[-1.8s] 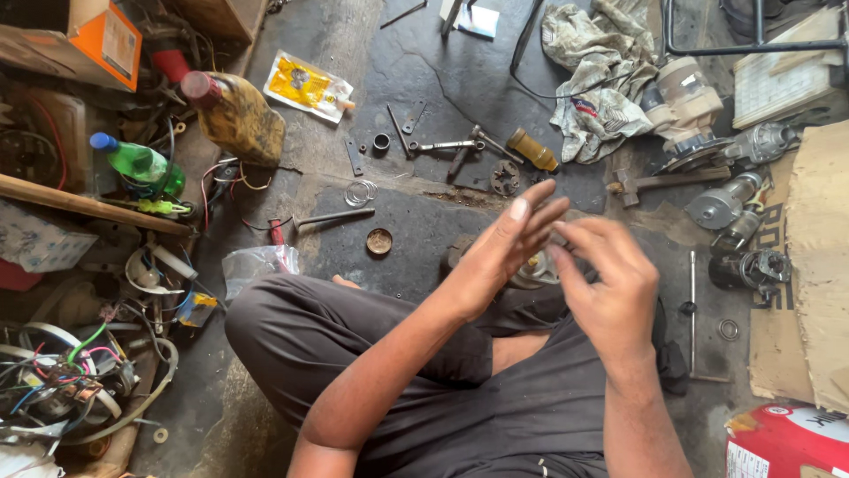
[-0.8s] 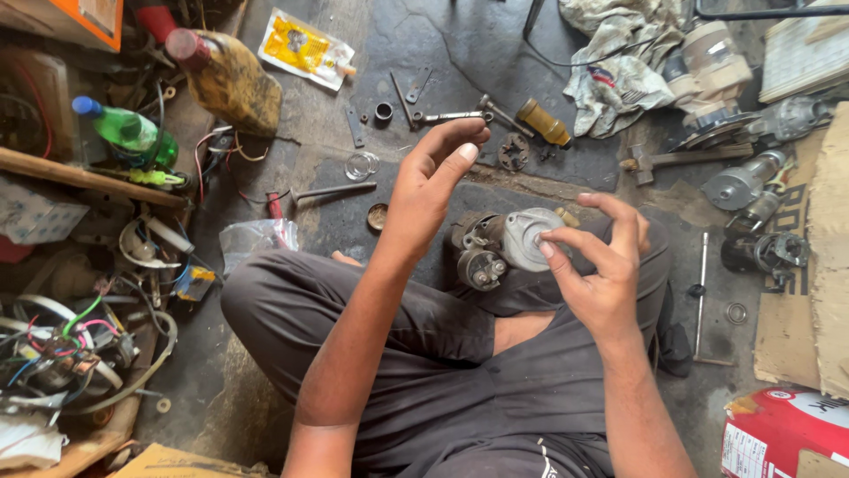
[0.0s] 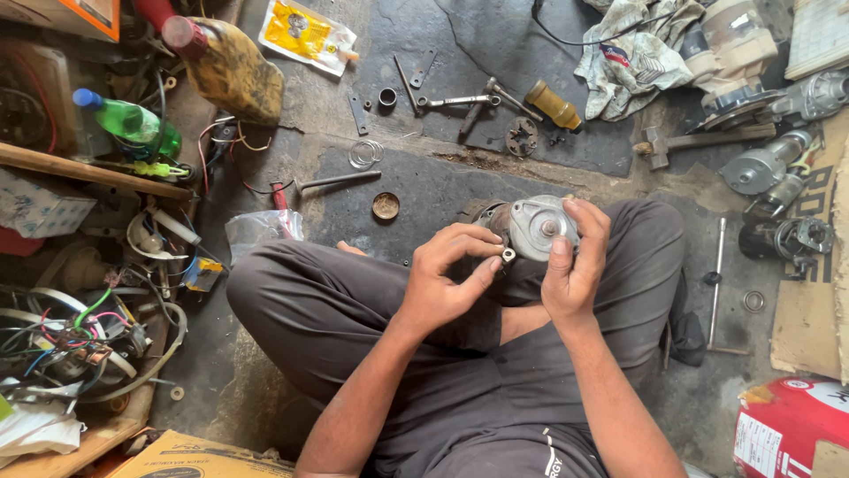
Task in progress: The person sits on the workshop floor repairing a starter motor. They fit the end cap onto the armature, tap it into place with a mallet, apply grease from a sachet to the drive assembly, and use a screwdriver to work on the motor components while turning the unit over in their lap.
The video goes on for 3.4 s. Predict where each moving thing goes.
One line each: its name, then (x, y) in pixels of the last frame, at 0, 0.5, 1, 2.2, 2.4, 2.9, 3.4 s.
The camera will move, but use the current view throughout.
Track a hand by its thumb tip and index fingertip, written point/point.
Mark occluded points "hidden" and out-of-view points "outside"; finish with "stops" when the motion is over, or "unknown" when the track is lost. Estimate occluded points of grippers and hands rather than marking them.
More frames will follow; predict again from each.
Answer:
flat metal plate with holes: (423, 68) (423, 68) (423, 68) (423, 68) (423, 68) (444, 54) (612, 181)
left hand: (496, 264)/(494, 250) (510, 262)/(500, 244) (515, 264)/(507, 243) (375, 98)/(372, 92) (416, 71)/(409, 65) (436, 53)/(435, 53) (620, 209)/(606, 174)
right hand: (560, 237)/(570, 204) (562, 238)/(574, 205) (566, 241)/(587, 213) (585, 202)/(589, 194) (581, 198)/(584, 192) (584, 195)/(588, 190) (629, 256)/(679, 223)

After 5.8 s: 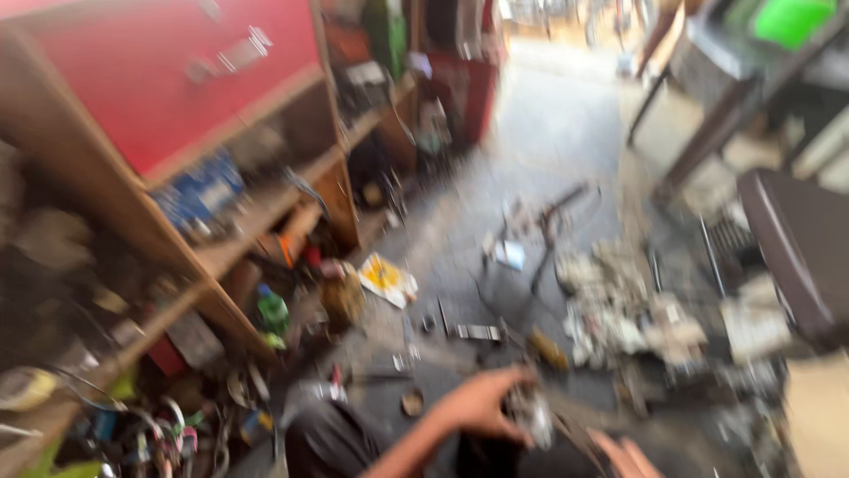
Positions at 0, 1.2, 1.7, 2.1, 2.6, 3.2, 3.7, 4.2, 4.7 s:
starter motor with silver end cap: (528, 414) (507, 421) (507, 421) (521, 418) (535, 430) (530, 426) stops
long-handled metal pliers: hidden (569, 423) (554, 433) outside outside stops
left hand: (526, 441)/(535, 384) (485, 383)/(490, 359) (440, 369)/(447, 369) (494, 390)/(505, 392) (538, 412)/(543, 406) (530, 435)/(543, 401) (535, 417)/(543, 407) (530, 429)/(543, 408) (530, 426)/(543, 409)

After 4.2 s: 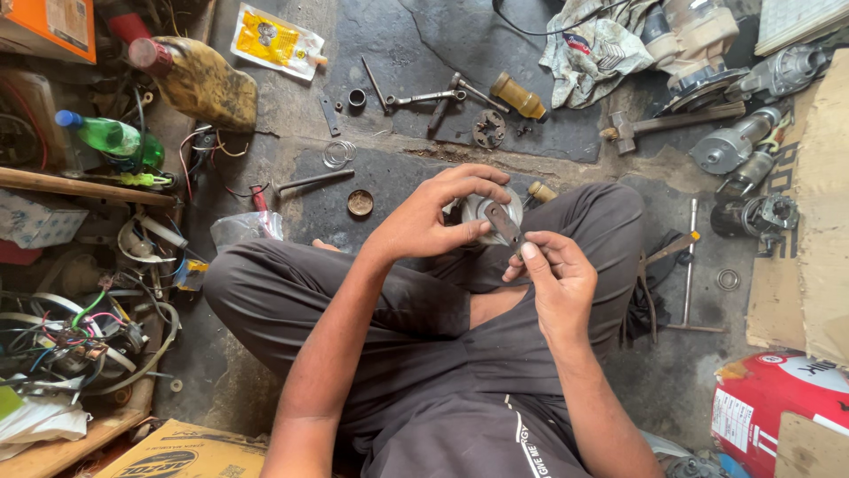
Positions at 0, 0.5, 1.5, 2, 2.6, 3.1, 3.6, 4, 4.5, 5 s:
starter motor with silver end cap: (488, 215) (487, 213) (476, 205) (473, 195) (481, 213) (481, 220) stops
flat metal plate with holes: (504, 223) (503, 224) (489, 210) (488, 206) (497, 226) (496, 233) stops
long thin through bolt: (375, 85) (375, 85) (375, 85) (443, 130) (588, 228) (550, 246) (528, 239) (521, 239) stops
left hand: (485, 231)/(502, 200) (485, 226)/(503, 198) (472, 213)/(490, 191) (467, 203)/(486, 181) (479, 225)/(495, 205) (482, 235)/(498, 213) stops
right hand: (528, 249)/(528, 238) (526, 250)/(527, 238) (402, 111)/(379, 99) (379, 105)/(369, 99) (628, 214)/(653, 199) (574, 258)/(599, 248) (523, 245)/(534, 237) (508, 252)/(514, 243) stops

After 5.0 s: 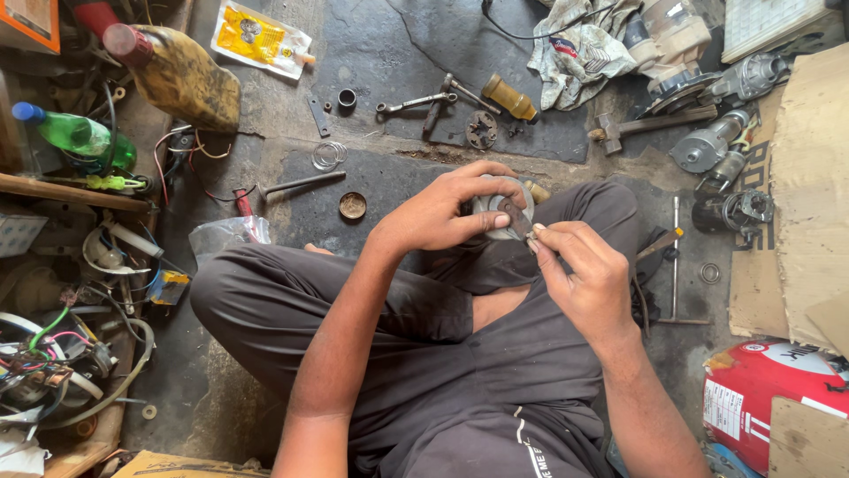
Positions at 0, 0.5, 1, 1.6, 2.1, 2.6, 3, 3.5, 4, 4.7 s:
starter motor with silver end cap: (501, 212) (500, 210) (499, 205) (494, 204) (495, 199) (494, 198) (493, 199) (477, 205) (500, 205) (484, 184)
flat metal plate with holes: (517, 220) (515, 218) (516, 211) (512, 209) (515, 204) (516, 203) (512, 203) (516, 206) (519, 209) (493, 193)
left hand: (507, 225)/(520, 200) (505, 225)/(518, 200) (505, 218)/(517, 193) (501, 213)/(514, 189) (502, 211)/(513, 186) (501, 209)/(513, 187) (501, 210)/(511, 187) (491, 213)/(505, 187) (502, 214)/(518, 185) (490, 215)/(505, 140)
right hand: (536, 243)/(541, 232) (533, 243)/(538, 229) (523, 229)/(538, 221) (523, 230)/(528, 213) (518, 222)/(533, 212) (520, 217)/(534, 211) (517, 219)/(534, 217) (513, 224)/(525, 212) (523, 222)/(546, 224) (456, 97)/(468, 94)

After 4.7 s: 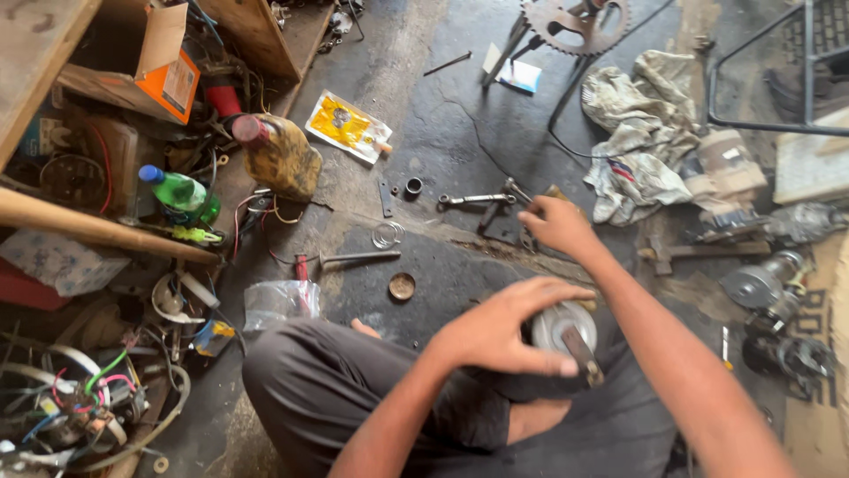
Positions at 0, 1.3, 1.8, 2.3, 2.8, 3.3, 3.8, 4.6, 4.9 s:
starter motor with silver end cap: (560, 339) (540, 296) (534, 317) (545, 321) (548, 329) (549, 329) (549, 331) (548, 329) (545, 323)
long thin through bolt: (447, 64) hidden hidden hidden (708, 424) (652, 416) (637, 414) hidden hidden
left hand: (564, 373)/(585, 298) (501, 295)/(509, 247) (512, 295)/(511, 250) (533, 366)/(523, 296) (527, 370)/(522, 295) (548, 358)/(508, 304) (556, 363)/(510, 305) (556, 358)/(507, 305) (551, 352)/(508, 301)
right hand: (520, 214)/(529, 212) (461, 120)/(464, 112) (580, 297)/(570, 290) (577, 332)/(564, 322) (708, 421)/(720, 406) (647, 398)/(651, 386) (611, 394)/(624, 385) (599, 387)/(613, 383) (587, 374)/(609, 379)

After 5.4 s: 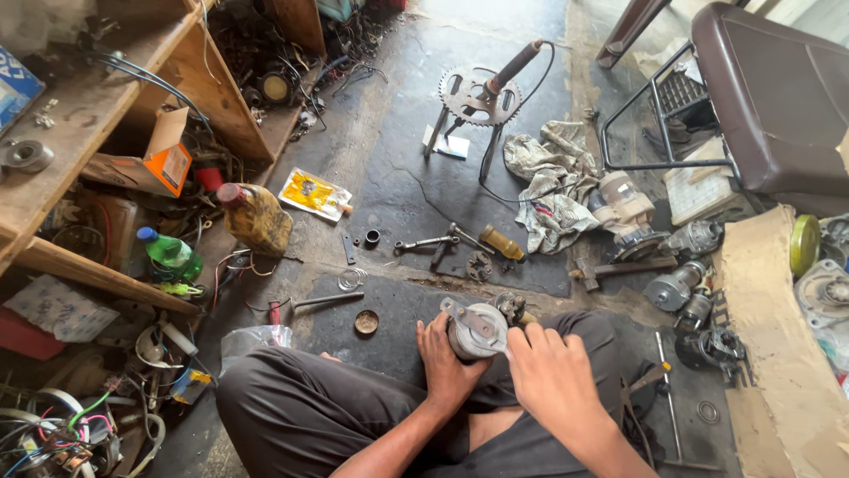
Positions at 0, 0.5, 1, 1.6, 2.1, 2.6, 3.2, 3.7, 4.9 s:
starter motor with silver end cap: (480, 328) (480, 329) (481, 328) (482, 330) (484, 332) (485, 332) (485, 347) (482, 346) (490, 329)
T-handle socket wrench: (452, 235) (452, 235) (452, 235) (452, 235) (452, 235) (452, 235) (452, 235) (455, 236) (579, 280)
left hand: (492, 356)/(446, 311) (492, 356)/(447, 312) (491, 357)/(447, 313) (491, 358)/(448, 313) (492, 359)/(449, 315) (493, 360)/(450, 315) (466, 363)/(450, 299) (454, 356)/(449, 307) (501, 351)/(468, 280)
right hand: (505, 349)/(520, 349) (503, 348)/(519, 348) (503, 348)/(519, 347) (503, 348)/(516, 343) (505, 351)/(523, 351) (505, 350)/(523, 358) (567, 305)/(548, 308) (465, 234)/(465, 227) (564, 290)/(573, 255)

